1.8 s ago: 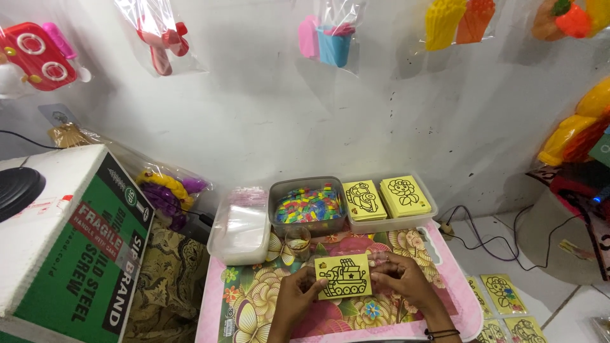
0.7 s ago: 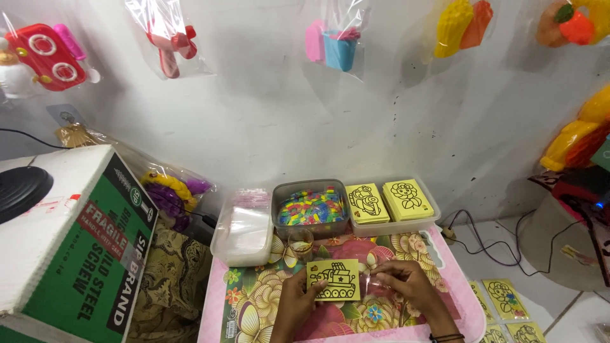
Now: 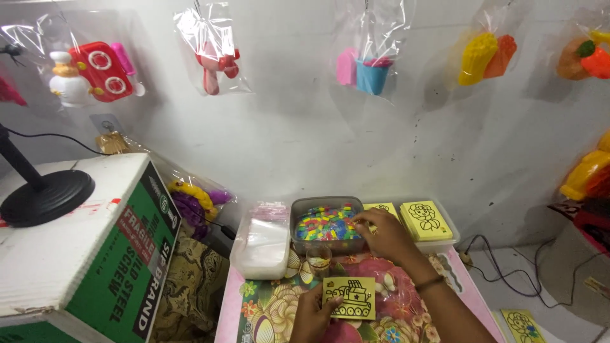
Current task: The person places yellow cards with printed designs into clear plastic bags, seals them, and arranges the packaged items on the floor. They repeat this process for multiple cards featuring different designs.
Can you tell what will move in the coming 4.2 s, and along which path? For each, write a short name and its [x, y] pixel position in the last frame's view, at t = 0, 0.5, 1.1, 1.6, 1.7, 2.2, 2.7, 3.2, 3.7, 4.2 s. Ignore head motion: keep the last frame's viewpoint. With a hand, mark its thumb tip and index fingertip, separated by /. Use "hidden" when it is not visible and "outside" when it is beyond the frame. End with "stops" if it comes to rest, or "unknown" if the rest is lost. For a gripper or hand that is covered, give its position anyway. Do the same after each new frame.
yellow card with tank design: [350, 298] [350, 298] [350, 296] [350, 292] [350, 292] [352, 295] [353, 297] [361, 311] stops
clear plastic bag: [361, 298] [359, 298] [361, 295] [364, 291] [363, 291] [364, 294] [366, 296] [373, 309] stops
strip of multicolored sand packets: hidden hidden [402, 234] [410, 286] [410, 286] [397, 288] [378, 288] [366, 293] [361, 296] [358, 297]
left hand: [343, 297]/[345, 288] [343, 294]/[343, 289] [343, 296]/[343, 288] [343, 291]/[343, 286] [343, 292]/[343, 287] [344, 293]/[344, 287] [348, 296]/[346, 287] [356, 307]/[359, 299] [352, 299]/[353, 304] [353, 302]/[354, 302]
right hand: [358, 225]/[352, 222] [332, 232]/[328, 222] [394, 238]/[394, 229] [410, 288]/[405, 278] [411, 288]/[407, 276] [393, 289]/[391, 269] [377, 289]/[380, 276] [368, 292]/[371, 294] [372, 297]/[366, 291] [371, 299]/[364, 295]

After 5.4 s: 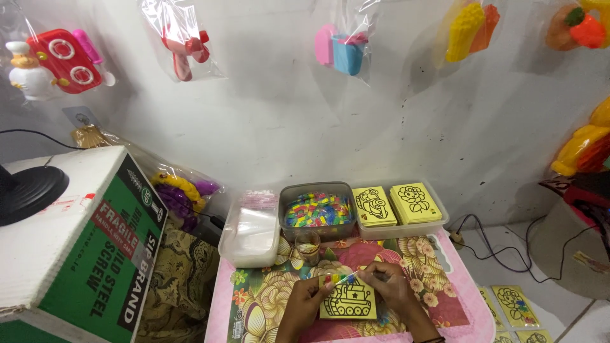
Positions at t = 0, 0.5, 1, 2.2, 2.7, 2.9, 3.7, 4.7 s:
clear plastic bag: [358, 296] [354, 286] [346, 297] [345, 294] [353, 287] stops
strip of multicolored sand packets: [341, 279] [333, 273] [321, 275] [327, 274] [332, 273] stops
thin wooden stick: hidden hidden hidden [312, 247] [400, 218] [399, 241] [401, 250] [398, 251]
left hand: [333, 282]/[332, 297] [327, 277]/[327, 292] [325, 277]/[316, 295] [326, 278]/[322, 293] [326, 278]/[328, 289] [328, 278]/[320, 294] [328, 278]/[320, 294] [329, 279]/[330, 291]
right hand: [360, 273]/[363, 284] [396, 252]/[400, 239] [324, 265]/[310, 249] [311, 250]/[310, 252] [394, 230]/[394, 229] [401, 249]/[397, 247] [401, 262]/[392, 252] [402, 255]/[400, 250]

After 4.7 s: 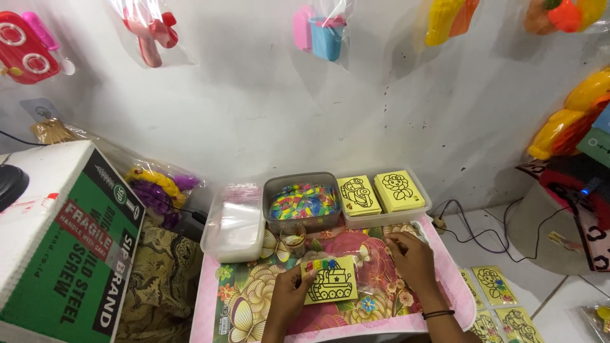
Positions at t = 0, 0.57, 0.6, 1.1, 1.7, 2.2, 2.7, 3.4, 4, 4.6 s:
strip of multicolored sand packets: [321, 265] [313, 259] [313, 258] [313, 259] [317, 261] [317, 262] [317, 261] [322, 264] [329, 270] [332, 272]
thin wooden stick: [383, 239] [372, 242] [371, 242] [363, 260] [352, 277] [353, 276] [345, 278] hidden hidden hidden
left hand: [316, 270]/[317, 282] [309, 265]/[316, 263] [309, 265]/[316, 263] [309, 265]/[317, 264] [312, 266]/[319, 271] [313, 267]/[320, 269] [312, 266]/[319, 267] [316, 269]/[322, 277] [322, 275]/[328, 274] [324, 275]/[324, 288]
right hand: [388, 243]/[386, 238] [381, 248]/[374, 243] [381, 248]/[373, 243] [371, 265]/[366, 258] [360, 274]/[357, 265] [361, 275]/[363, 271] [362, 278]/[355, 272] [358, 282]/[359, 274] [354, 285]/[371, 284] [350, 290]/[351, 268]

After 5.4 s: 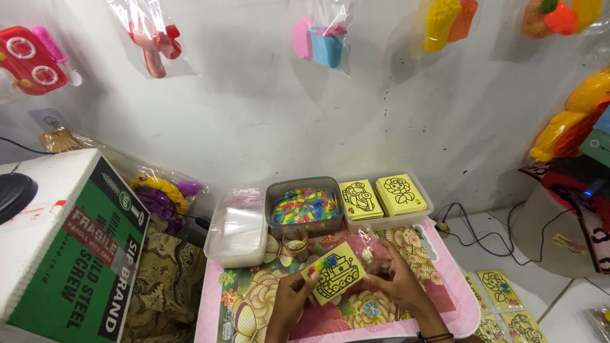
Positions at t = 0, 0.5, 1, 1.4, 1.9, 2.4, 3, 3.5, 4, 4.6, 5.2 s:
yellow card with tank design: [335, 272] [357, 294] [348, 301] [349, 301] [354, 301] [353, 301] [354, 292] [355, 289] [352, 288] [356, 293] [358, 299]
clear plastic bag: [344, 265] [359, 282] [349, 290] [349, 292] [353, 298] [352, 299] [353, 290] [355, 288] [352, 287] [356, 292] [358, 298]
strip of multicolored sand packets: [322, 265] [356, 304] [349, 312] [349, 312] [357, 312] [356, 311] [359, 302] [358, 297] [354, 298] [359, 301] [363, 308]
left hand: [317, 273]/[319, 291] [326, 279]/[326, 274] [331, 287]/[323, 261] [330, 285]/[321, 254] [322, 278]/[327, 274] [322, 275]/[320, 287] [331, 282]/[322, 272] [339, 292]/[340, 285] [337, 290]/[336, 276] [332, 290]/[336, 272] [334, 289]/[329, 258]
right hand: [366, 278]/[377, 239] [383, 276]/[382, 242] [366, 280]/[365, 248] [365, 279]/[357, 260] [366, 276]/[363, 281] [365, 274]/[366, 281] [366, 268]/[363, 273] [366, 268]/[365, 267] [358, 282]/[350, 268] [361, 273]/[363, 245] [366, 272]/[365, 270]

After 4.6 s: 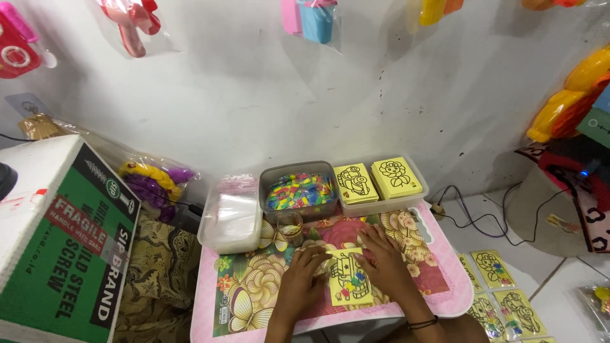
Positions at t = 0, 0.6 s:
left hand: [326, 275]/[330, 257] [328, 274]/[323, 243]
right hand: [355, 257]/[357, 229] [360, 256]/[360, 254]

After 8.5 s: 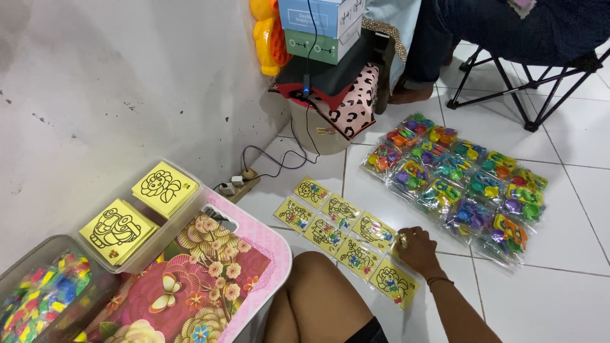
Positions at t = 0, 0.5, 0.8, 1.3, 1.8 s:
yellow card with tank design: [405, 244] [403, 244] [403, 241] [437, 273] hidden
clear plastic bag: [403, 244] [401, 244] [401, 241] [437, 273] hidden
right hand: [397, 245]/[398, 234] [395, 247]/[397, 239] [396, 243]/[396, 237] [320, 221]/[321, 209] [184, 277]/[187, 270]

